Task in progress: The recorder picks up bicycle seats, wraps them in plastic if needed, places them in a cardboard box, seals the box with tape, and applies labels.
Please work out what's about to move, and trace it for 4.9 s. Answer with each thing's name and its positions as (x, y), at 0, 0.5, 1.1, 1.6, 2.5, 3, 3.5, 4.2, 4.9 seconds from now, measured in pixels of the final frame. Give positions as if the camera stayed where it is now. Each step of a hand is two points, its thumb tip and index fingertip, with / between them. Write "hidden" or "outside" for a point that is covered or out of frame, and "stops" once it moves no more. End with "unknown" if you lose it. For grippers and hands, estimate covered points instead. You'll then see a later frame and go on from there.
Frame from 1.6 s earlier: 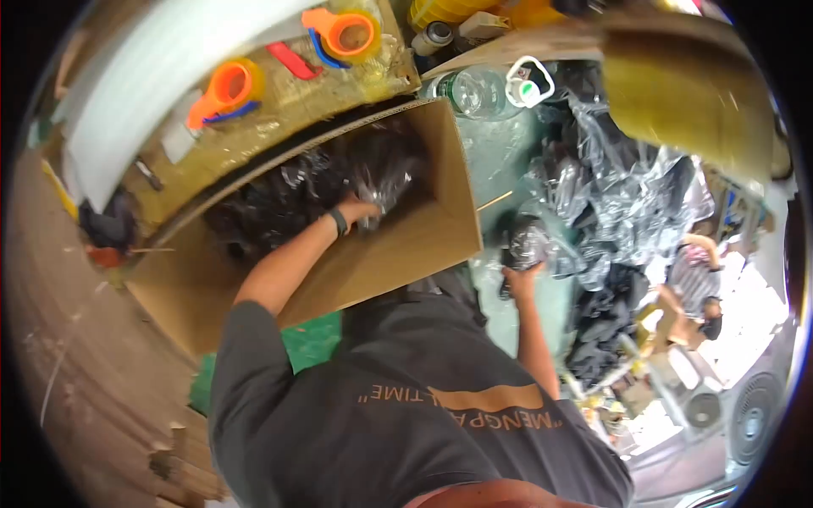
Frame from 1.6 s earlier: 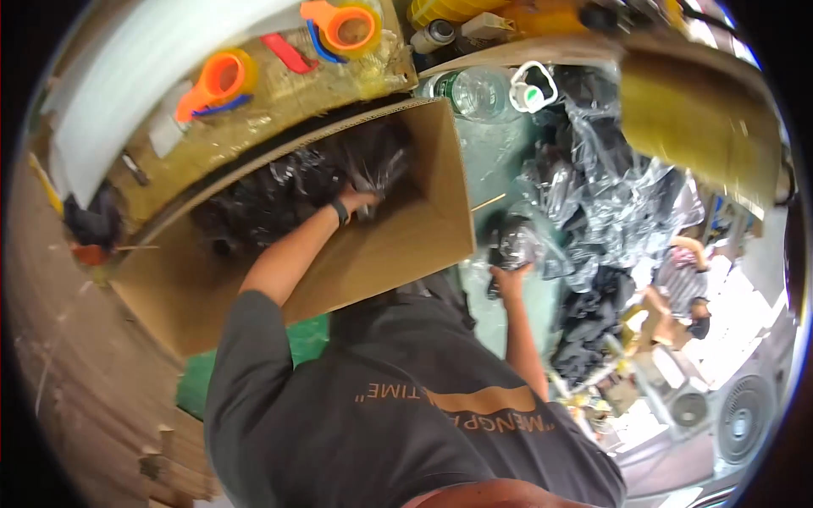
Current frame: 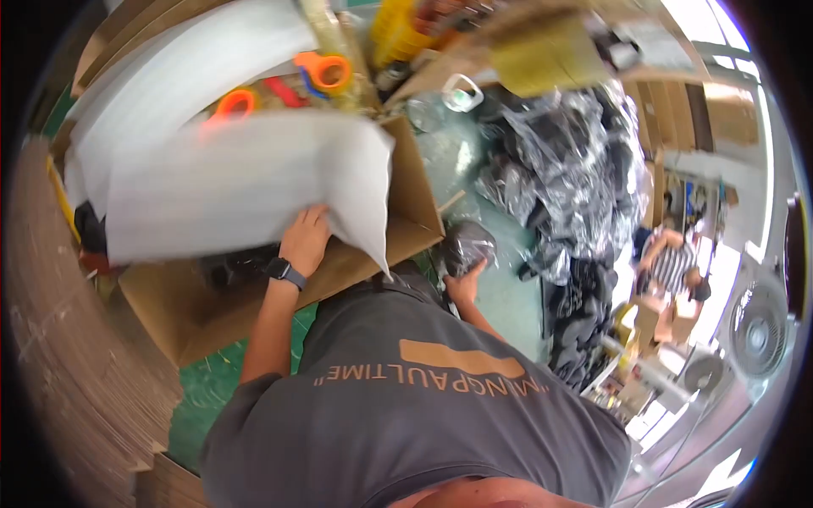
plastic-wrapped bicycle seat: (467, 246) (504, 240) (462, 278) (464, 274) (460, 278) (462, 278) (447, 270) (391, 306) (222, 295)
white foam sheet: (248, 184) (292, 233) stops
plastic-wrapped bicycle seat: (549, 257) (549, 257) (546, 255) (559, 266) (483, 285) stops
plastic-wrapped bicycle seat: hidden hidden hidden hidden hidden (516, 282) (519, 278) (550, 273) (266, 231)
left hand: (315, 214)/(312, 213) (470, 280)/(462, 249) (451, 314)/(444, 297) (448, 310)/(444, 292) (441, 310)/(436, 295) (446, 301)/(442, 291) (436, 298)/(432, 289) (370, 330)/(377, 301) (219, 296)/(216, 296)
right hand: (448, 276)/(490, 261) (468, 295)/(510, 266) (518, 259)/(537, 270) (530, 282)/(536, 280) (543, 287)/(546, 283) (496, 293)/(497, 303) (506, 299)/(513, 299) (518, 306)/(515, 296) (291, 240)/(294, 254)

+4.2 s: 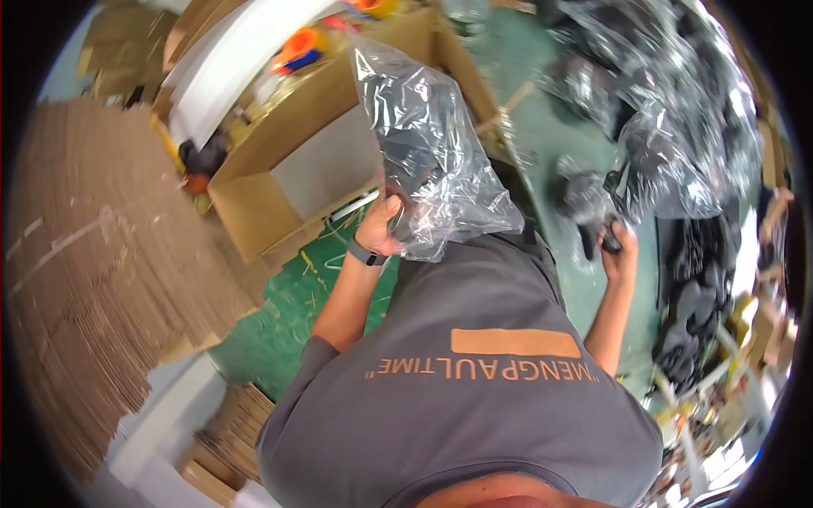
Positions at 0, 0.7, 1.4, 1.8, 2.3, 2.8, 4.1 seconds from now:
plastic-wrapped bicycle seat: (426, 171) (313, 208) (325, 180) (327, 186) (316, 183) stops
plastic-wrapped bicycle seat: (584, 203) (584, 203) (584, 203) (584, 203) (584, 203) (585, 188) (531, 167)
plastic-wrapped bicycle seat: (650, 178) (334, 134) (341, 155) (340, 157) (332, 155) stops
plastic-wrapped bicycle seat: (584, 86) (584, 86) (584, 86) (584, 86) (584, 86) (584, 86) (582, 123)
left hand: (398, 195)/(421, 176) (305, 206)/(305, 210) (315, 170)/(310, 171) (325, 190)/(311, 192) (315, 186)/(301, 183) (526, 160)/(527, 136) (546, 195)/(522, 173)
right hand: (615, 223)/(614, 212) (360, 139)/(364, 154) (350, 174)/(371, 156) (348, 165)/(361, 160) (331, 140)/(331, 122) (572, 225)/(608, 214) (603, 127)/(618, 137)

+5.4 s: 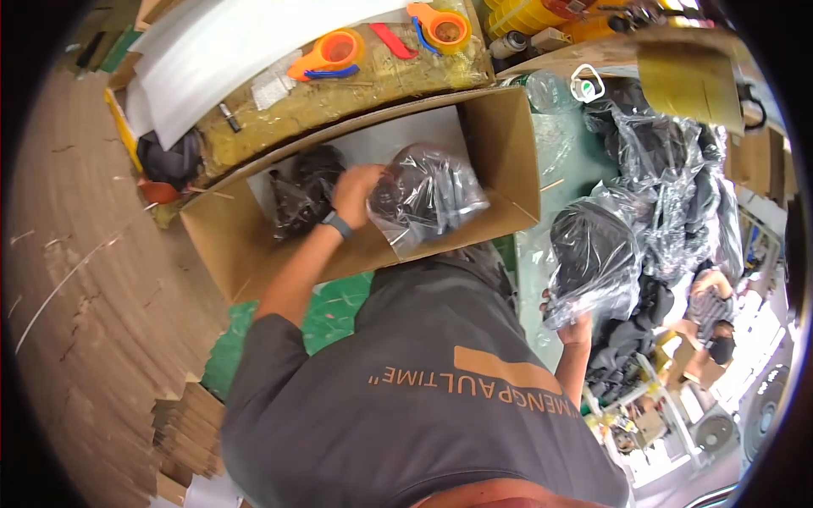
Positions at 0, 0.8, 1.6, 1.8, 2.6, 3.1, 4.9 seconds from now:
plastic-wrapped bicycle seat: (426, 190) (365, 165) hidden hidden hidden (373, 175) (373, 175)
plastic-wrapped bicycle seat: (591, 254) (407, 153) stops
plastic-wrapped bicycle seat: hidden (619, 223) (615, 215) (621, 219) (565, 210) (547, 261) hidden
plastic-wrapped bicycle seat: (627, 236) (627, 236) (627, 236) (627, 236) (620, 239) (600, 255) (540, 236)
left hand: (388, 191)/(388, 172) (360, 211)/(367, 186) (595, 219)/(614, 197) (605, 211)/(607, 204) (548, 236)/(540, 198) (534, 267)/(528, 258) (521, 285)/(534, 267)
right hand: (577, 303)/(568, 282) (417, 223)/(414, 208) (590, 234)/(613, 248) (591, 231)/(613, 239) (618, 250)/(607, 251) (584, 282)/(610, 282) (582, 298)/(570, 283)

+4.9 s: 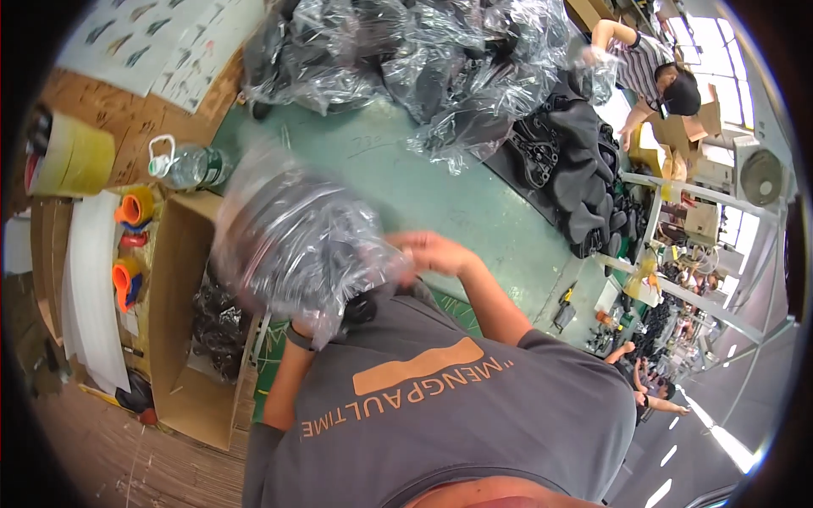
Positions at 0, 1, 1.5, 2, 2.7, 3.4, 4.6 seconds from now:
plastic-wrapped bicycle seat: (305, 248) (304, 254) (213, 348) (217, 336) (204, 349) hidden (197, 356)
plastic-wrapped bicycle seat: (470, 127) (386, 213) (209, 348) (225, 337) (218, 330) stops
plastic-wrapped bicycle seat: hidden hidden hidden hidden (329, 34) (339, 103) (262, 248)
left hand: (341, 294)/(340, 268) (322, 317)/(303, 289) (229, 352)/(226, 352) (230, 341)/(225, 354) (187, 347)/(167, 355) (312, 167)/(282, 120) (281, 312)/(252, 265)
right hand: (414, 244)/(398, 239) (400, 248)/(396, 237) (208, 311)/(203, 315) (219, 332)/(217, 332) (333, 49)/(381, 57) (382, 111)/(377, 114) (380, 225)/(376, 208)

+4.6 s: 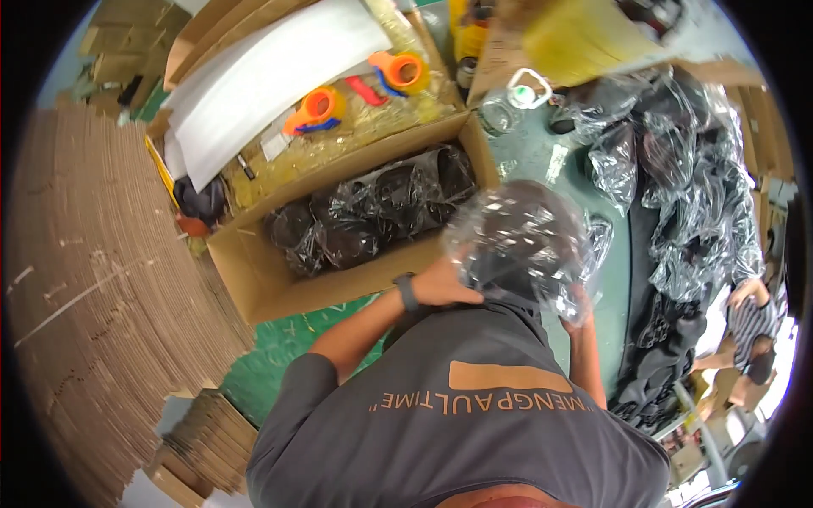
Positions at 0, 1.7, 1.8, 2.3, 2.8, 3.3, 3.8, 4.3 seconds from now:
plastic-wrapped bicycle seat: (521, 241) (354, 217) (354, 217) (354, 217) (354, 217) (354, 217) (354, 217) hidden
plastic-wrapped bicycle seat: (589, 248) (485, 209) stops
plastic-wrapped bicycle seat: hidden (563, 109) (536, 170) (536, 249) (373, 202) (440, 160) (462, 176) (440, 176)
plastic-wrapped bicycle seat: hidden (612, 167) (612, 167) (604, 164) (576, 168) (545, 233) (572, 250) (554, 244)
left hand: (481, 296)/(481, 235) (524, 207)/(504, 183) (554, 206)/(516, 198) (545, 259)/(543, 271) (384, 255)/(394, 251) (456, 187)/(446, 186) (489, 195)/(483, 195) (347, 66)/(343, 63)
right hand: (566, 290)/(568, 274) (551, 144)/(569, 149) (552, 228)/(568, 214) (605, 183)/(621, 181) (570, 204)/(599, 190) (528, 272)/(561, 259) (552, 284)/(563, 267) (535, 272)/(551, 268)

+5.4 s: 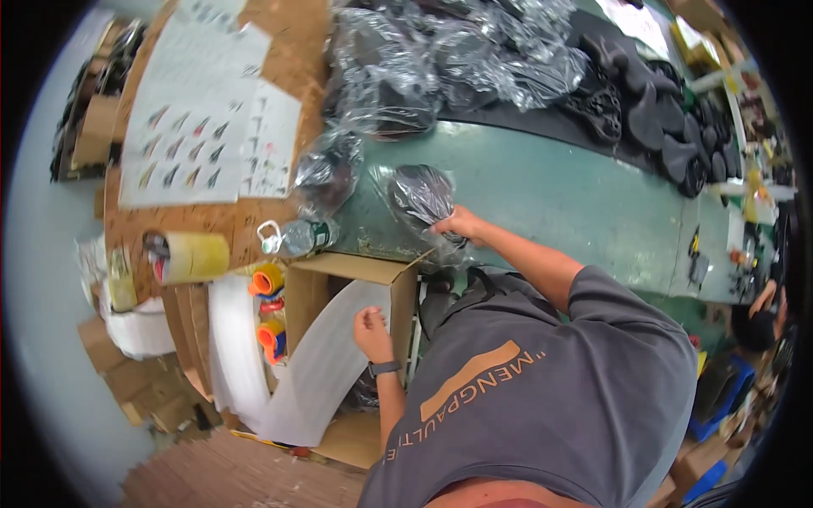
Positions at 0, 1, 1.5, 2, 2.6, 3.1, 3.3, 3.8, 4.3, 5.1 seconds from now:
plastic-wrapped bicycle seat: (422, 197) (387, 292) (332, 454) (347, 422) (368, 412) (367, 408) (367, 406) (338, 414) (341, 406) (347, 391)
white foam sheet: (324, 362) (356, 341) stops
plastic-wrapped bicycle seat: (467, 70) (454, 80) (469, 182) (444, 147) (389, 317) (358, 378) (355, 394) (343, 389) (345, 382) (350, 370)
plastic-wrapped bicycle seat: (394, 108) (394, 108) (394, 108) (394, 108) (394, 108) (394, 108) (394, 108) (378, 112) (391, 161) (408, 192)
plastic-wrapped bicycle seat: hidden hidden hidden hidden hidden hidden hidden (524, 71) (524, 71) (499, 132)
left hand: (379, 308)/(379, 307) (435, 325)/(440, 308) (373, 428)/(359, 427) (365, 438)/(348, 433) (362, 401)/(363, 397) (364, 403)/(350, 397) (378, 406)/(363, 401) (360, 369)/(329, 369) (370, 222)/(390, 219) (423, 231)/(413, 234)
right hand: (435, 233)/(438, 218) (469, 113)/(488, 81) (470, 214)/(507, 168) (448, 164)/(478, 138) (424, 349)/(426, 331) (394, 366)/(391, 359) (391, 380)/(378, 372) (387, 121)/(413, 96) (406, 193)/(404, 173) (512, 180)/(504, 172)

